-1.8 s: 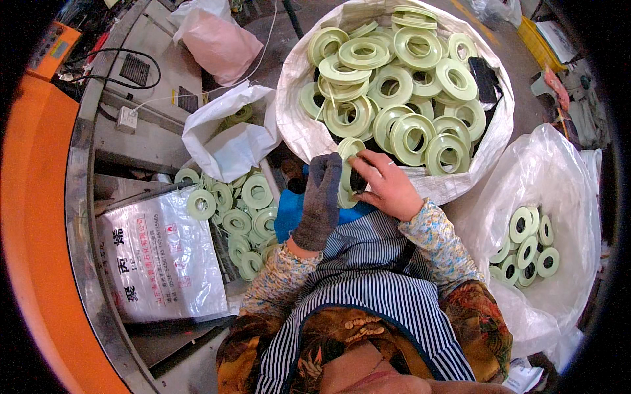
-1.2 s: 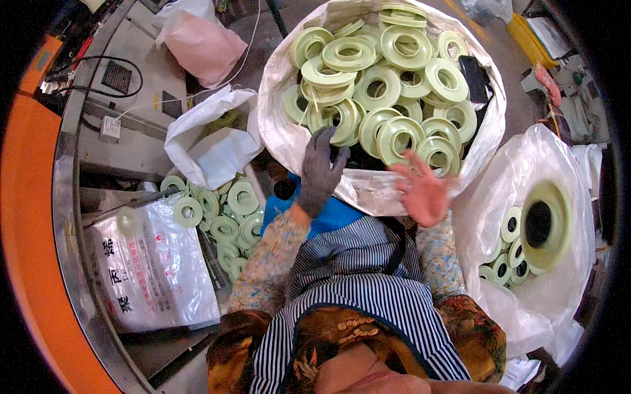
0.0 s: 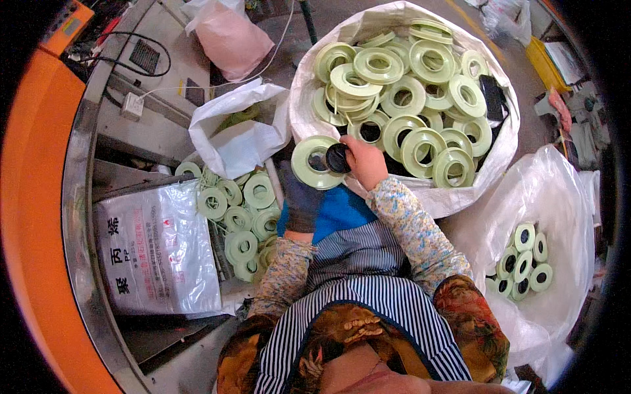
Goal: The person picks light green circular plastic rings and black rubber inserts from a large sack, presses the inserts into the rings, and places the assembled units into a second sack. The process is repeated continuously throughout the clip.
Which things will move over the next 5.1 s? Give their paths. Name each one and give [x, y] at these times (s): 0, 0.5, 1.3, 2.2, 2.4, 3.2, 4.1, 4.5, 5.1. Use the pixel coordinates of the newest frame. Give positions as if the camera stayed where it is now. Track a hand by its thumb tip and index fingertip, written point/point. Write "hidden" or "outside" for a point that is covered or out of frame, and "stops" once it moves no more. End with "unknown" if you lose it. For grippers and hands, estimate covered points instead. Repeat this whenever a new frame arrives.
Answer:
light green plastic ring: [318, 163] [337, 178] [346, 176] [365, 182] [381, 183] hidden hidden hidden hidden
black rubber insert: [339, 158] [351, 178] [367, 176] [373, 183] [372, 185] hidden hidden hidden hidden
light green plastic ring: [424, 153] [424, 153] [424, 153] [424, 153] [424, 153] [368, 112] [354, 176] [360, 180] [517, 195]
left hand: [322, 171]/[306, 153] [339, 190]/[338, 168] [333, 189]/[342, 165] [354, 189]/[359, 167] [356, 203]/[353, 179] [355, 121]/[353, 120] [354, 194]/[350, 170] [356, 193]/[352, 164] [386, 183]/[382, 161]
right hand: [349, 152]/[345, 142] [357, 190]/[354, 157] [370, 196]/[363, 161] [366, 197]/[372, 170] [397, 178]/[375, 185] [428, 154]/[431, 140] [370, 199]/[366, 170] [364, 198]/[374, 161] [491, 182]/[469, 156]

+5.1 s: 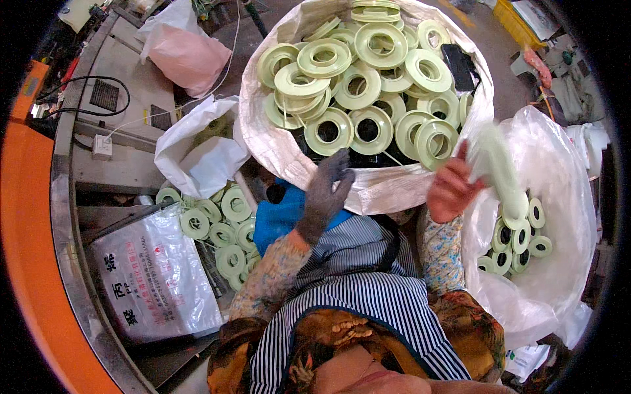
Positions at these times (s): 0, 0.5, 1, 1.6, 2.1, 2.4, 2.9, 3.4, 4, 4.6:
light green plastic ring: [369, 130] [359, 135] [314, 177] [311, 190] [320, 185] [341, 176] [401, 141] [372, 135] [374, 138] [345, 168]
black rubber insert: hidden hidden [366, 136] [328, 190] [339, 182] [355, 187] [431, 143] [388, 152] [383, 153] [361, 169]
left hand: [351, 180]/[344, 158] [358, 161]/[352, 143] [319, 194]/[311, 170] [315, 204]/[310, 180] [318, 196]/[311, 166] [326, 206]/[316, 174] [343, 151]/[328, 130] [365, 145]/[345, 131] [371, 152]/[367, 134] [350, 184]/[346, 157]
right hand: [465, 162]/[436, 138] [382, 124]/[385, 111] [360, 144]/[365, 137] [339, 208]/[320, 177] [333, 201]/[340, 162] [357, 170]/[343, 170] [446, 147]/[430, 129] [380, 162]/[395, 134] [377, 165]/[391, 135] [364, 192]/[361, 149]

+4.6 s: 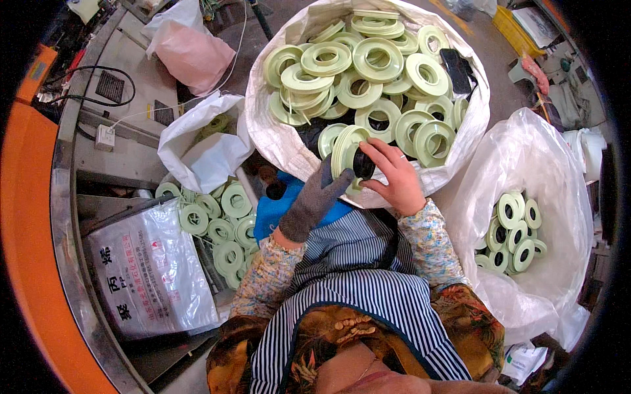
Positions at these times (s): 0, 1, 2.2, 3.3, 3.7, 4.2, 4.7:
light green plastic ring: [348, 159] [337, 172] hidden hidden hidden hidden hidden
black rubber insert: [363, 163] [351, 170] hidden hidden hidden hidden hidden
light green plastic ring: [334, 141] [334, 141] [345, 147] [305, 139] [316, 162] [319, 167] [328, 166]
black rubber insert: hidden hidden hidden [374, 152] [335, 146] [336, 167] [341, 165]
left hand: [351, 178]/[348, 152] [338, 190]/[341, 170] [339, 152]/[322, 128] [299, 146]/[297, 135] [302, 154]/[313, 141] [320, 169]/[313, 141] [316, 158]/[319, 133]
right hand: [365, 185]/[363, 142] [359, 158]/[360, 167] [389, 154]/[389, 152] [372, 158]/[372, 156] [337, 162]/[342, 155] [335, 190]/[333, 143] [334, 187]/[344, 147]

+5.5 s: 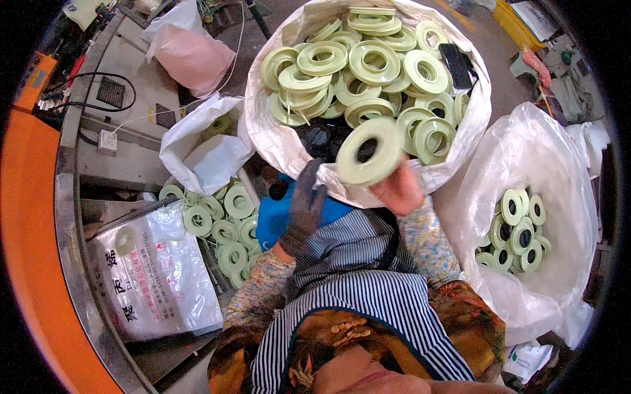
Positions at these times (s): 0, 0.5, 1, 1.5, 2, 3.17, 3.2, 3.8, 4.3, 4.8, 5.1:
light green plastic ring: [370, 152] [506, 212] stops
black rubber insert: [367, 151] [505, 212] stops
light green plastic ring: [370, 112] [374, 112] [342, 137] [332, 167] [327, 170] [312, 174] [314, 174] [309, 180] [309, 177] [304, 178] [310, 170]
black rubber insert: hidden hidden [353, 147] [347, 170] [343, 172] [328, 171] [331, 171] [323, 179] [323, 176] [322, 177] [327, 170]
left hand: [326, 187]/[318, 161] [364, 120]/[353, 97] [333, 148]/[335, 132] [328, 185]/[335, 159] [324, 185]/[330, 156] [317, 175]/[307, 144] [319, 176]/[308, 145] [312, 191]/[319, 169] [309, 195]/[315, 171] [305, 186]/[308, 164] [320, 187]/[302, 150]
right hand: [396, 149]/[373, 146] [371, 145]/[367, 134] [363, 139]/[361, 129] [349, 191]/[344, 147] [349, 193]/[337, 148] [330, 189]/[339, 143] [330, 190]/[339, 145] [339, 192]/[316, 165] [337, 186]/[313, 173] [335, 192]/[315, 168] [324, 191]/[336, 146]

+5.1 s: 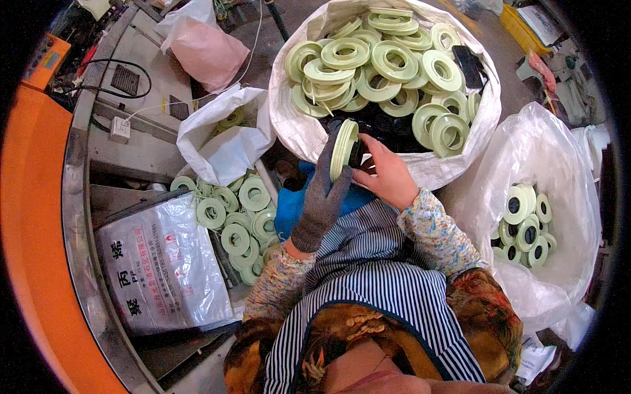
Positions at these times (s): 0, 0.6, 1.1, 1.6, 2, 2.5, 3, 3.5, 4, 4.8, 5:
light green plastic ring: [344, 151] [341, 160] [343, 159] [342, 161] [341, 174] [342, 168] [360, 175] [558, 190] hidden hidden hidden
black rubber insert: [357, 154] [354, 160] [356, 163] [357, 165] [353, 175] [357, 175] [370, 181] [558, 183] hidden hidden hidden
light green plastic ring: [329, 72] [329, 72] [329, 72] [329, 72] [329, 72] [329, 72] [329, 72] [329, 72] [332, 71] [350, 150] [351, 152]
left hand: [349, 170]/[332, 135] [339, 177]/[345, 154] [338, 173]/[337, 145] [346, 179]/[326, 146] [333, 185]/[339, 162] [347, 186]/[330, 151] [362, 198]/[351, 165] [355, 139]/[345, 114] [320, 88]/[322, 62] [340, 163]/[349, 143] [345, 163]/[342, 136]
right hand: [350, 176]/[362, 134] [364, 177]/[344, 152] [362, 180]/[346, 152] [360, 190]/[360, 143] [363, 183]/[343, 156] [358, 196]/[354, 153] [375, 164]/[356, 175] [384, 155]/[388, 149] [380, 144]/[388, 136] [368, 174]/[350, 143] [365, 176]/[354, 142]

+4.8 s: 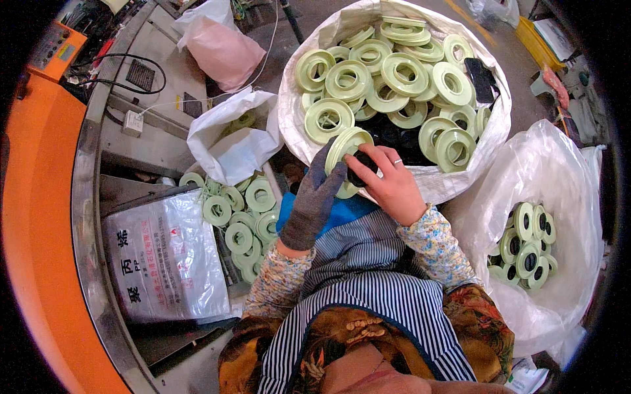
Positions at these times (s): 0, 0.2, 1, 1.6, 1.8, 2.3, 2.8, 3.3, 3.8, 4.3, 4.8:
light green plastic ring: [347, 163] [349, 164] [552, 169] hidden hidden hidden hidden hidden hidden hidden hidden
black rubber insert: [361, 168] [362, 170] [540, 164] hidden hidden hidden hidden hidden hidden hidden hidden
light green plastic ring: [328, 120] [328, 120] [328, 120] [329, 123] [334, 143] [337, 160] [344, 160] [351, 165] [542, 251] stops
black rubber insert: hidden hidden hidden [376, 131] [358, 141] [350, 164] [358, 163] [360, 178] [545, 252] stops
thin green plastic sprue: [342, 119] [342, 119] [342, 119] [342, 119] [342, 119] [342, 119] [342, 119] [342, 119] [342, 119] [371, 107] hidden
left hand: [339, 174]/[348, 155] [344, 174]/[342, 147] [315, 146]/[296, 131] [318, 134]/[313, 126] [327, 148]/[319, 135] [335, 163]/[330, 138] [341, 160]/[336, 135] [350, 176]/[345, 152] [336, 146]/[334, 133] [331, 153]/[335, 139] [302, 156]/[287, 135]
right hand: [368, 186]/[349, 155] [364, 187]/[354, 154] [446, 141]/[420, 127] [371, 146]/[377, 137] [357, 163]/[361, 139] [356, 183]/[347, 143] [348, 180]/[364, 144] [360, 171]/[351, 170] [380, 147]/[372, 147] [371, 157]/[372, 155] [362, 165]/[366, 142]

